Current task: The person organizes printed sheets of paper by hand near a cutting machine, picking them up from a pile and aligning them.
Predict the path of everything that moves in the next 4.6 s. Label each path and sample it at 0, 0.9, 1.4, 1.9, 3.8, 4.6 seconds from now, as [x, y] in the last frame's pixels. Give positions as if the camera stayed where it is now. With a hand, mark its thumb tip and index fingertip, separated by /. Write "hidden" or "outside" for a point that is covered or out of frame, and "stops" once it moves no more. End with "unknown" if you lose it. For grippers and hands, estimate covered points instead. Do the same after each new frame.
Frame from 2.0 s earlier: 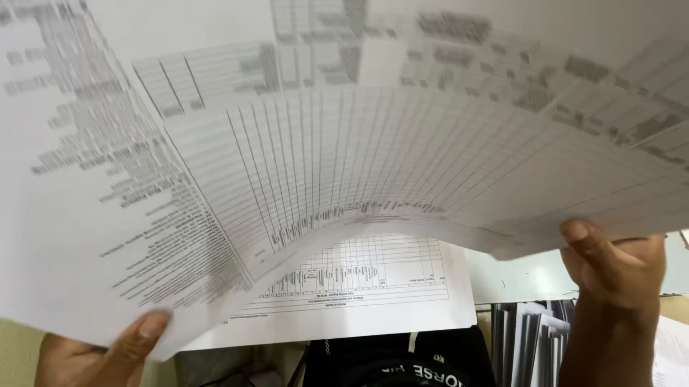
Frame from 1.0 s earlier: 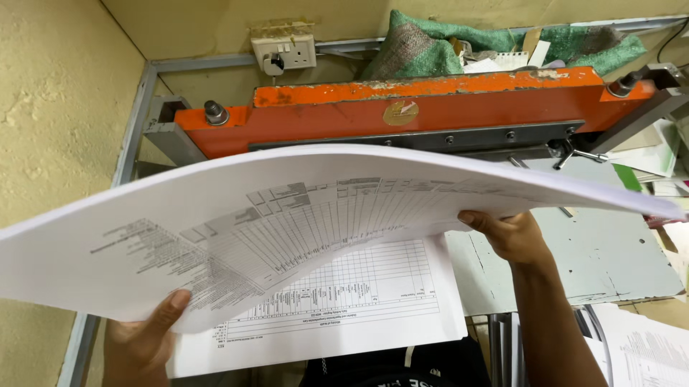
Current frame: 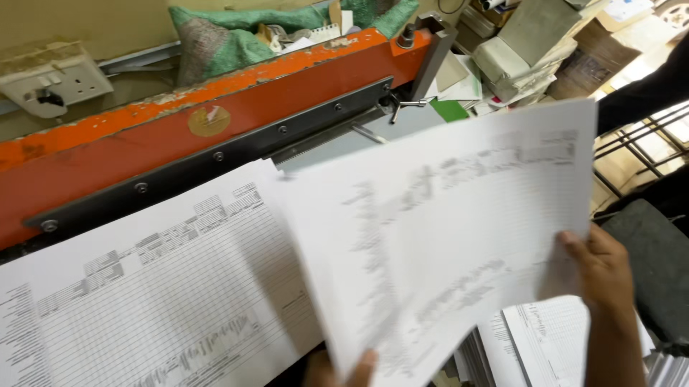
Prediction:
stack of printed forms: [447, 247] [568, 316] [537, 295] stops
thick stack of printed forms: [151, 301] [151, 301] [151, 301] [163, 322] [269, 351] [511, 114]
left hand: [372, 363]/[350, 373] [522, 381]/[504, 386] [364, 354]/[337, 311] [333, 360]/[295, 310] outside [360, 176]/[356, 174]
right hand: [564, 240]/[559, 228] [634, 292]/[640, 292] [445, 313]/[435, 311] [358, 324]/[340, 327] [382, 297]/[365, 291] [609, 158]/[612, 165]

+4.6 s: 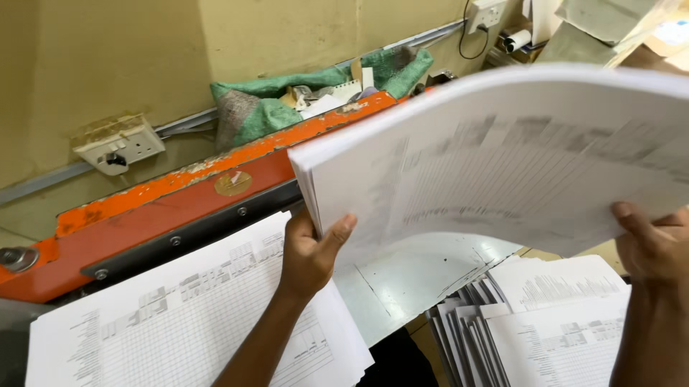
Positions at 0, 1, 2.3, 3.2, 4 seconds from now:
thick stack of printed forms: [495, 167] [482, 202] [510, 191] [182, 370] [201, 352]
left hand: [351, 224]/[350, 221] [374, 250]/[373, 236] [384, 265]/[361, 265] unknown
right hand: [619, 204]/[624, 211] [553, 209]/[564, 175] [529, 233]/[529, 230] [313, 313]/[340, 327] [358, 356]/[389, 358]

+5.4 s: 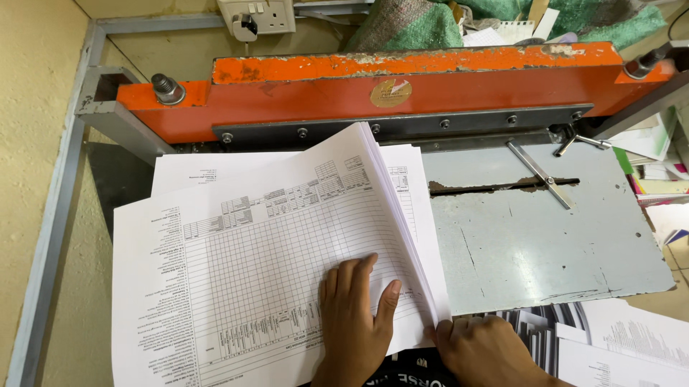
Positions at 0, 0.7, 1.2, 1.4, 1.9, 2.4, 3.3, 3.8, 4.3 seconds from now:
thick stack of printed forms: [274, 263] [277, 277] [274, 278] [276, 278] [276, 278] [277, 275] stops
left hand: [396, 289]/[377, 264] [424, 293]/[387, 284] [422, 289]/[387, 286] [421, 287]/[388, 285] [417, 285]/[386, 286] [394, 291]/[389, 277] [429, 291]/[378, 250] [427, 288]/[381, 250] [417, 286]/[358, 241]
right hand: [460, 341]/[460, 348] [462, 347]/[463, 359] [442, 346]/[459, 357] [440, 348]/[460, 358] [448, 348]/[452, 349] [440, 346]/[459, 353] [439, 350]/[465, 361] [447, 348]/[450, 345] [435, 349]/[466, 357]

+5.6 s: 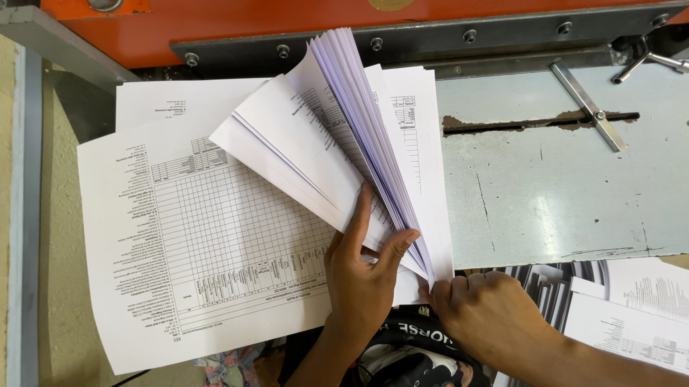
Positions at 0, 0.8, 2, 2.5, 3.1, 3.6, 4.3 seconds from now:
left hand: [416, 243]/[366, 193] [387, 244]/[372, 193] [413, 239]/[364, 191] [415, 240]/[365, 188] [416, 240]/[365, 190] [412, 239]/[362, 190] [421, 240]/[372, 192]

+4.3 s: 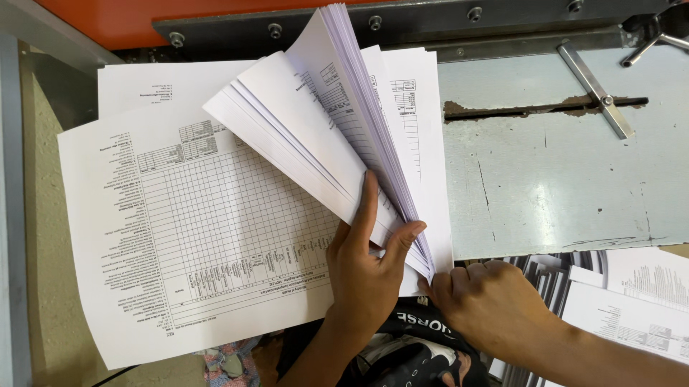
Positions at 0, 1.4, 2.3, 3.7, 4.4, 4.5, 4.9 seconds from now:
left hand: [421, 234]/[370, 184] [420, 231]/[366, 180] [403, 231]/[358, 184] [389, 224]/[348, 178] [420, 229]/[369, 177] stops
right hand: [430, 294]/[462, 302] [446, 292]/[461, 306] [429, 293]/[456, 289] [430, 293]/[461, 303] [426, 296]/[460, 305] [427, 295]/[460, 306] [426, 295]/[459, 299]

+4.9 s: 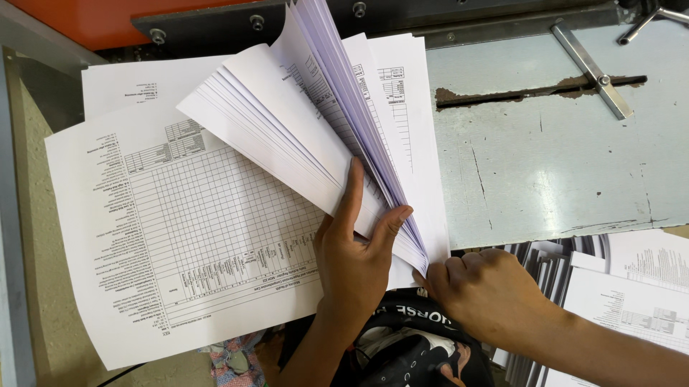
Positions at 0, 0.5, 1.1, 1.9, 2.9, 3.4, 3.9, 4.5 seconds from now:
thick stack of printed forms: [245, 204] [244, 204] [245, 207] [245, 203] [241, 218] [367, 260] [410, 284] outside
left hand: [408, 219]/[356, 169] [397, 224]/[349, 178] [399, 222]/[356, 176] [411, 226]/[356, 177] [377, 264]/[315, 193] unknown
right hand: [421, 286]/[455, 289] [421, 286]/[453, 288] [426, 284]/[455, 297] [424, 285]/[455, 293] [371, 181]/[353, 171] [516, 263]/[496, 251] [567, 294]/[541, 271] outside

